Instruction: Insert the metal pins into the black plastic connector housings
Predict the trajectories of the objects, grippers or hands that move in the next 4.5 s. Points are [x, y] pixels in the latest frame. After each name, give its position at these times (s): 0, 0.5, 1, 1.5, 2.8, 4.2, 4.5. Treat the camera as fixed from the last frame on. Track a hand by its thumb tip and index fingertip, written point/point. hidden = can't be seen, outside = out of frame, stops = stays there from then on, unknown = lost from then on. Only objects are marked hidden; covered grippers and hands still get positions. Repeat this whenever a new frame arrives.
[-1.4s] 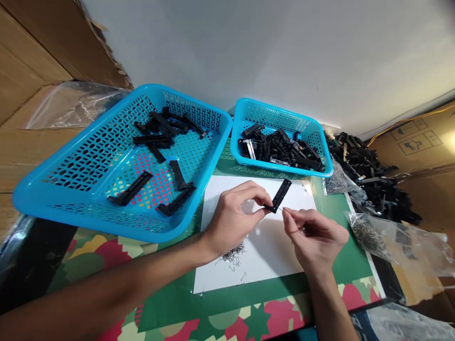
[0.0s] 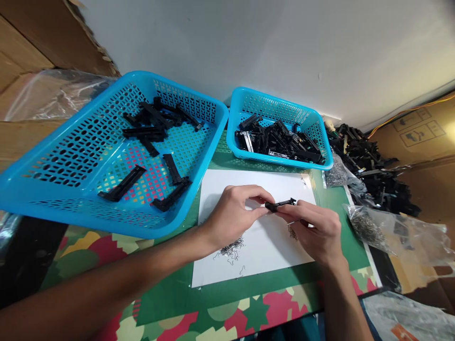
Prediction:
black plastic connector housing: [280, 204] [272, 206] [270, 205] [268, 207] [271, 186] [277, 189] [279, 191]
thin metal pick tool: [292, 223] [285, 203] [292, 192] [289, 197] [288, 217] [293, 215] [293, 218]
left hand: [269, 207]/[277, 205] [265, 208]/[274, 206] [264, 209]/[272, 208] [265, 212]/[271, 213] [275, 200]/[276, 193] [277, 201]/[281, 204] [278, 202]/[281, 207]
right hand: [286, 212]/[275, 212] [289, 206]/[275, 199] [282, 197]/[282, 199] [279, 202]/[275, 205] [287, 220]/[288, 221] [284, 208]/[276, 198] [284, 210]/[277, 202]

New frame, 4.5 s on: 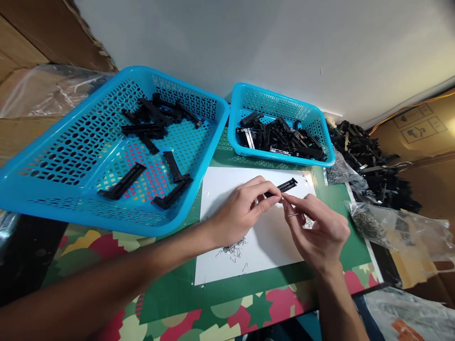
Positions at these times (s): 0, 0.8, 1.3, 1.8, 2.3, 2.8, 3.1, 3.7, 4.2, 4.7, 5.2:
black plastic connector housing: [282, 188] [276, 203] stops
thin metal pick tool: [296, 214] [292, 201] [290, 203] [295, 199] [297, 195] [291, 196] [289, 197] [293, 197] [302, 188] stops
left hand: [280, 198]/[283, 204] [283, 216]/[286, 209] [280, 215]/[282, 212] [282, 214]/[283, 211] [283, 216]/[284, 211] [283, 212]/[285, 204] [284, 212]/[285, 207] [283, 213]/[285, 208] [280, 211]/[284, 202] [281, 212]/[285, 206] [279, 207]/[282, 214]
right hand: [286, 207]/[280, 199] [287, 203]/[286, 206] [286, 202]/[286, 208] [288, 201]/[284, 201] [287, 197]/[288, 203] [289, 198]/[290, 208] [289, 198]/[291, 208] [286, 199]/[291, 211] [304, 191]/[296, 188] [293, 188]/[298, 193] [289, 191]/[294, 195]

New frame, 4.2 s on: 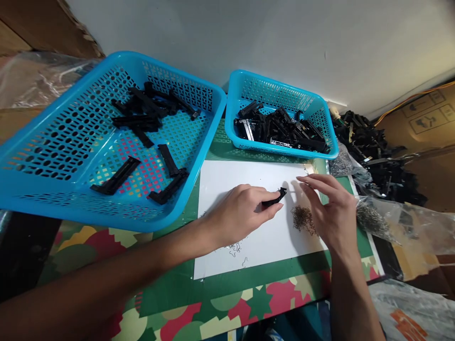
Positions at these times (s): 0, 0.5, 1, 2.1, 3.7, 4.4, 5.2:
black plastic connector housing: [274, 199] [276, 199] [276, 196] [307, 137] stops
black plastic connector housing: [168, 189] [168, 189] [168, 189] [168, 189] [168, 152] [271, 174] [266, 179]
thin metal pick tool: [303, 182] [302, 183] [303, 183] [265, 192] [172, 125] [310, 208] [315, 204]
left hand: [281, 205]/[284, 197] [281, 206]/[285, 200] [279, 201]/[282, 208] [233, 180]/[228, 166] unknown
right hand: [306, 185]/[297, 182] [294, 181]/[299, 187] [290, 185]/[294, 189] [257, 191]/[254, 192] [189, 123]/[187, 140] [291, 200]/[292, 198] [278, 215]/[271, 214]

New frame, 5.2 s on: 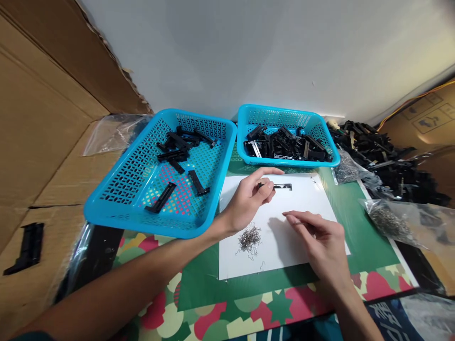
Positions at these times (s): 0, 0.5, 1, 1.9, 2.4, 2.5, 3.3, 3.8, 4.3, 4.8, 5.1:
black plastic connector housing: [276, 187] [281, 192] [273, 195] [279, 193] [281, 190] [283, 193] [277, 203] [279, 203] [282, 204] stops
thin metal pick tool: [318, 203] [320, 200] [309, 203] [322, 190] [301, 193] [300, 193] [303, 182] [299, 188] [302, 185] [304, 183] [303, 191]
left hand: [277, 181]/[284, 178] [290, 200]/[293, 198] [286, 197]/[288, 201] [284, 202]/[291, 193] [281, 191]/[290, 189] [281, 189]/[292, 186] [274, 183]/[274, 188] [274, 184]/[272, 188] [276, 186]/[272, 189] stops
right hand: [289, 217]/[282, 217] [293, 200]/[294, 199] [289, 199]/[287, 197] [299, 192]/[300, 195] [293, 192]/[290, 192] [293, 193]/[290, 193] [280, 191]/[278, 188] [279, 191]/[276, 193] [279, 190]/[282, 194] [280, 195]/[280, 192] [280, 196]/[279, 193]

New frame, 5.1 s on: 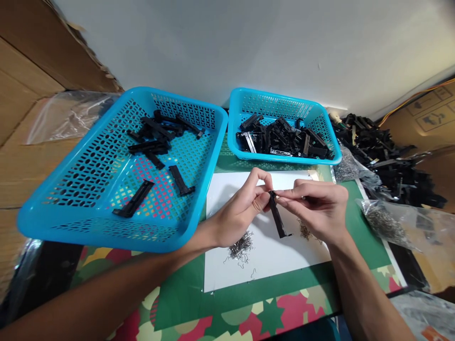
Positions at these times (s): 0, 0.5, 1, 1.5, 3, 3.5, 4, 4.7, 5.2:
black plastic connector housing: [277, 215] [284, 197] [277, 195] [278, 191] [271, 191] [271, 189] [270, 179] [277, 183] [278, 192]
thin metal pick tool: [303, 197] hidden hidden hidden hidden hidden [310, 181] [295, 214] hidden
left hand: [274, 192]/[270, 194] [277, 196]/[277, 193] [269, 198]/[275, 194] [270, 201]/[273, 198] [265, 197]/[273, 194] [258, 199]/[272, 196] [266, 195]/[266, 190] [272, 199]/[276, 197] [274, 206]/[282, 193]
right hand: [277, 201]/[276, 198] [283, 204]/[278, 194] [284, 202]/[273, 195] [295, 182]/[289, 179] [276, 184]/[272, 186] [272, 181]/[270, 183] [315, 181]/[305, 188] [298, 216]/[297, 217] [296, 217]/[300, 223]

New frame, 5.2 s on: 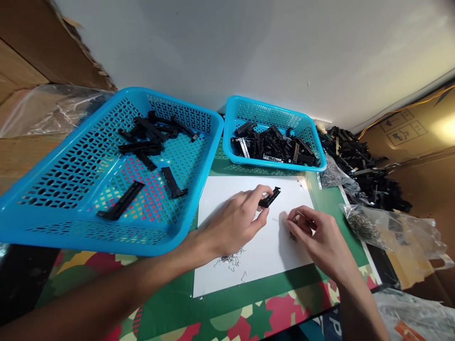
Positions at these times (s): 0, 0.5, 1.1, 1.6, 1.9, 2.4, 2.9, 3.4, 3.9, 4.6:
black plastic connector housing: [270, 197] [271, 201] [269, 196] [271, 196] [268, 196] [255, 179] [261, 187] [272, 192] [273, 193] [271, 197]
left hand: [266, 210]/[274, 198] [268, 214]/[278, 200] [269, 211]/[280, 205] [275, 210]/[277, 208] [271, 201]/[269, 210] [257, 182]/[259, 191] [262, 191]/[265, 199] [273, 205]/[275, 204] [274, 207]/[277, 205] [273, 208]/[273, 212]
right hand: [287, 221]/[290, 227] [285, 206]/[286, 211] [279, 209]/[280, 214] [281, 202]/[280, 204] [274, 200]/[272, 203] [256, 215]/[256, 213] [260, 213]/[263, 218] [275, 201]/[276, 203] [277, 201]/[277, 205] [280, 204]/[277, 202]

